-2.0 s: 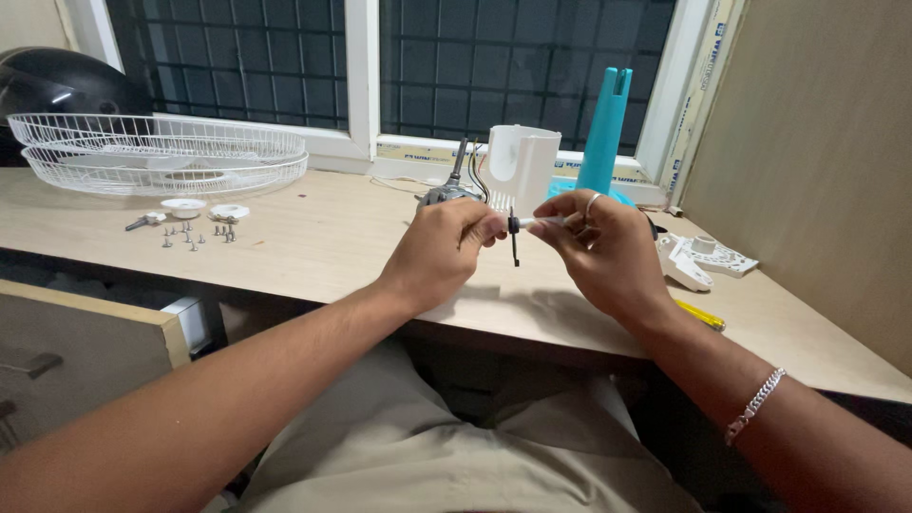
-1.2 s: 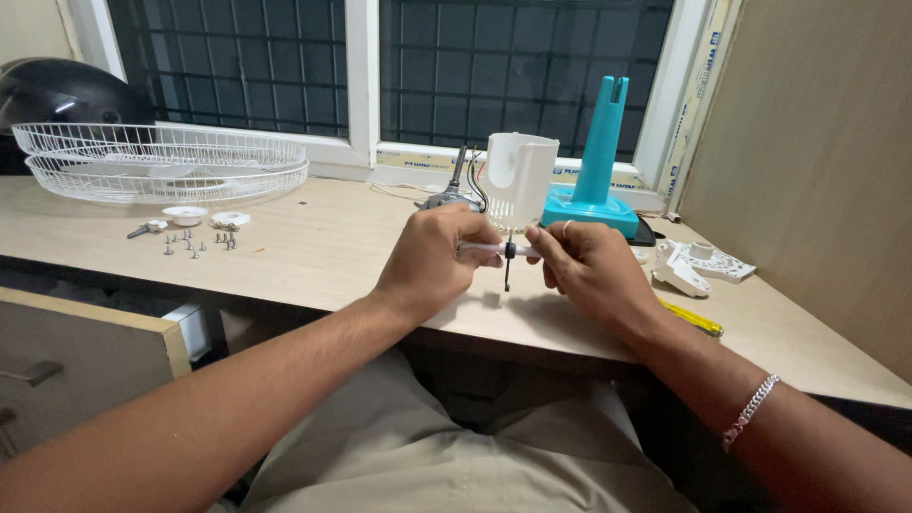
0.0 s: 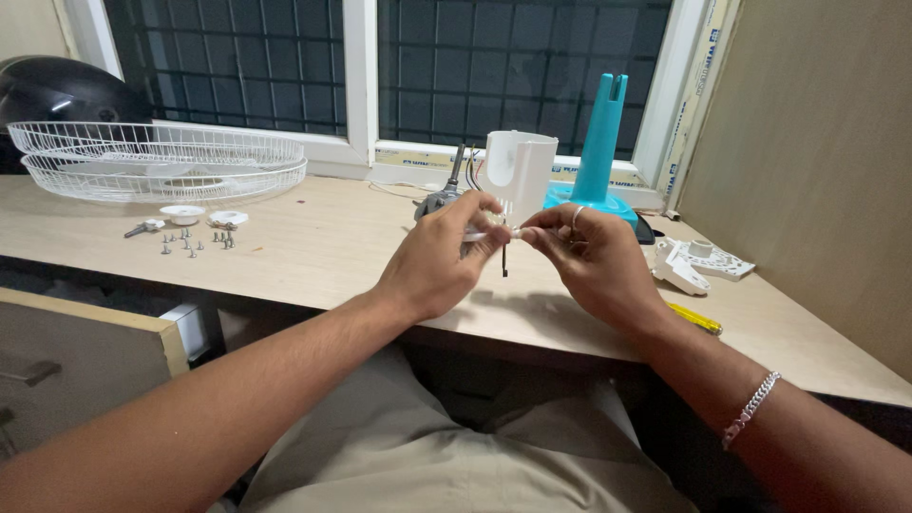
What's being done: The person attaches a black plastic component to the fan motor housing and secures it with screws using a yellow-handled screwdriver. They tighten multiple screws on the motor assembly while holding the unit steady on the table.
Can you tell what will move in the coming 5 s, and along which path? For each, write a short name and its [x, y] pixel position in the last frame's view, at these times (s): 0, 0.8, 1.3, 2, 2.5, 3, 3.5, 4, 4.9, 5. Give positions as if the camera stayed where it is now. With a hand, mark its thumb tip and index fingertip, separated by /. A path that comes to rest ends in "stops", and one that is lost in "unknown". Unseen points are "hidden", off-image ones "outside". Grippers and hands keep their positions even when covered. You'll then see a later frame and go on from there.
white shaft with black plastic cover plate: [506, 238] [495, 229] [503, 242] [504, 250] [507, 247] [497, 258] [498, 252] [495, 256] stops
left hand: [509, 232]/[495, 212] [505, 240]/[501, 216] [514, 244]/[483, 274] [511, 261]/[488, 266] [506, 243]/[499, 246] [496, 247]/[488, 276] [498, 240]/[496, 248] [479, 241]/[478, 276] [487, 241]/[483, 277] [489, 242]/[481, 277]
right hand: [527, 239]/[527, 233] [527, 237]/[522, 232] [522, 241]/[524, 229] [526, 228]/[540, 247] [520, 233]/[524, 234] [509, 258]/[517, 256] [517, 252]/[521, 258] [502, 265]/[508, 253] [520, 245]/[518, 266] [514, 254]/[509, 259]

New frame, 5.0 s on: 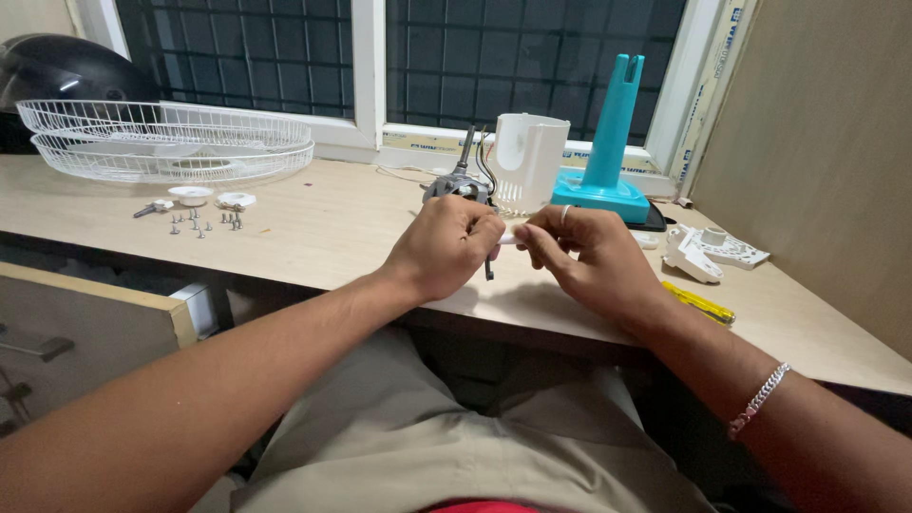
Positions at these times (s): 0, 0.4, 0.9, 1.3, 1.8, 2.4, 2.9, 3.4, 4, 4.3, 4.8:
white shaft with black plastic cover plate: [500, 241] [497, 236] [510, 232] [564, 233] [614, 239] stops
grey metal fan motor: [459, 190] [459, 190] [459, 190] [459, 190] [459, 190] [463, 207] [471, 205] [467, 206] [459, 202] [460, 200] [458, 208]
left hand: [497, 224]/[488, 260] [494, 212]/[481, 258] [506, 188]/[494, 191] [445, 165]/[439, 185] [429, 175]/[431, 197] [451, 201]/[442, 214] [467, 229]/[466, 199] [450, 207]/[442, 220] [428, 192]/[427, 187] [433, 212]/[445, 173] [453, 213]/[449, 186]
right hand: [522, 235]/[517, 241] [513, 248]/[514, 227] [531, 234]/[542, 227] [572, 240]/[589, 255] [535, 259]/[539, 238] [540, 257]/[546, 245] [552, 265]/[551, 255] [545, 261]/[546, 249] [512, 232]/[503, 201] [510, 225]/[445, 173] [526, 233]/[484, 195]

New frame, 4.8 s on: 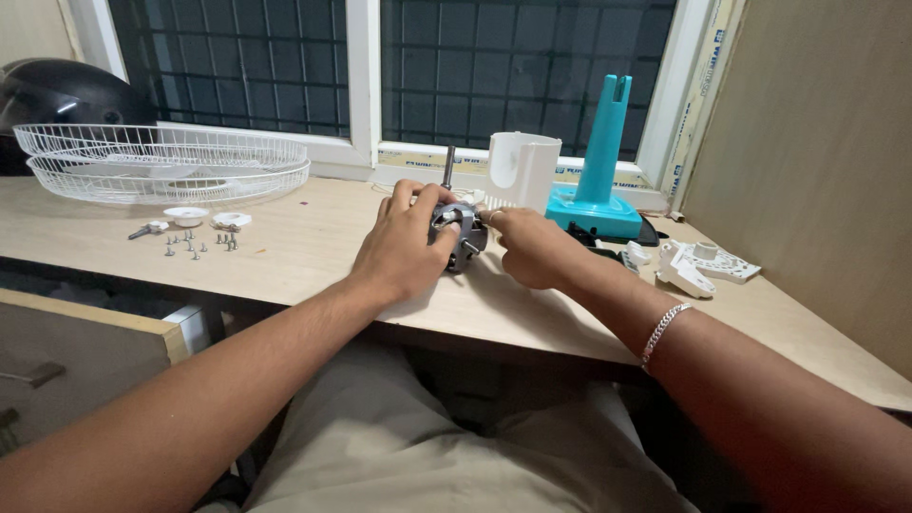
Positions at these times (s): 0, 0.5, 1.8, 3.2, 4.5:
white shaft with black plastic cover plate: [610, 255] [610, 255] [542, 267] [614, 256] [614, 256]
black plastic gearbox housing: [581, 234] [581, 234] hidden [547, 206] [487, 230]
left hand: [451, 232]/[447, 206] [458, 234]/[450, 204] [428, 222]/[438, 201] [444, 246]/[419, 189] [454, 259]/[432, 200]
right hand: [524, 251]/[482, 214] [495, 256]/[474, 223] [538, 287]/[534, 253] [549, 228]/[557, 201] [493, 256]/[495, 214]

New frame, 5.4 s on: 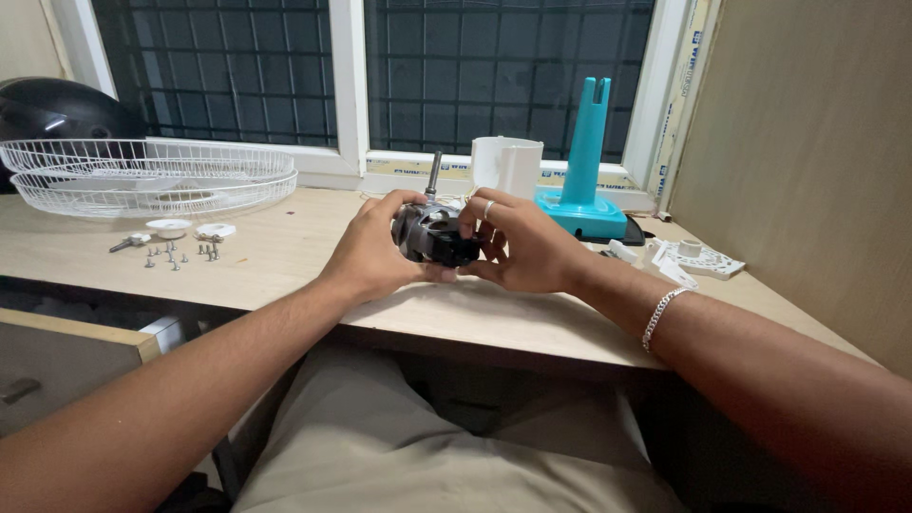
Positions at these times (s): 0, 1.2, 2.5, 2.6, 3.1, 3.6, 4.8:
black plastic gearbox housing: [455, 247] [491, 210] [483, 248] stops
left hand: [455, 286]/[422, 203] [437, 270]/[425, 205] stops
right hand: [466, 273]/[466, 235] [510, 198]/[487, 196] [494, 248]/[489, 227] [489, 245]/[486, 226] [494, 242]/[497, 248] [495, 251]/[501, 248] [500, 241]/[496, 236]

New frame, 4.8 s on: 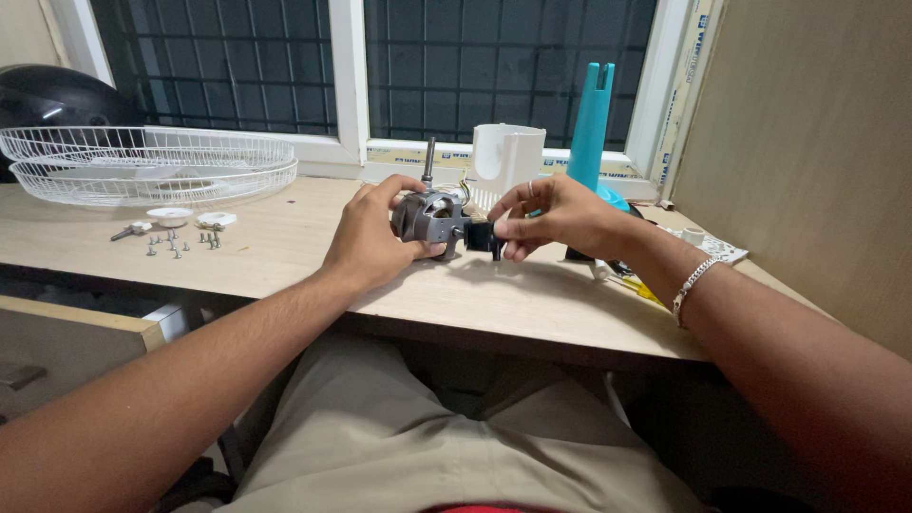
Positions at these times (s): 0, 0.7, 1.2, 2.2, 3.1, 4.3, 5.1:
black plastic gearbox housing: [483, 238] [487, 229] [488, 226] [489, 231] [495, 232] [474, 237] [466, 231]
right hand: [501, 227]/[497, 223] [503, 213]/[501, 234] [502, 204]/[500, 232] [497, 249]/[502, 228] [504, 202]/[505, 233] [498, 213]/[483, 240] [479, 241]/[485, 220]

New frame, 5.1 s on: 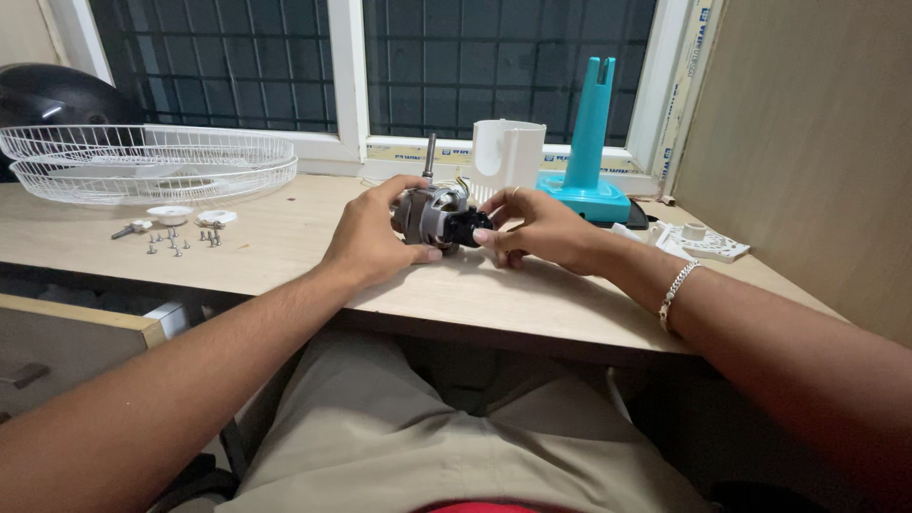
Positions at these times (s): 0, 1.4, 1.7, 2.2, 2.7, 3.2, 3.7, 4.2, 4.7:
left hand: [440, 261]/[426, 187] [440, 249]/[424, 190] [438, 247]/[424, 189] [444, 254]/[425, 189] [447, 237]/[418, 191] [449, 230]/[415, 192] stops
right hand: [480, 238]/[486, 217] [480, 244]/[499, 234] [483, 244]/[500, 234] [477, 244]/[488, 219] [473, 246]/[484, 202] [477, 238]/[477, 205] [476, 232]/[471, 207] [474, 234]/[465, 204] [472, 230]/[477, 212]

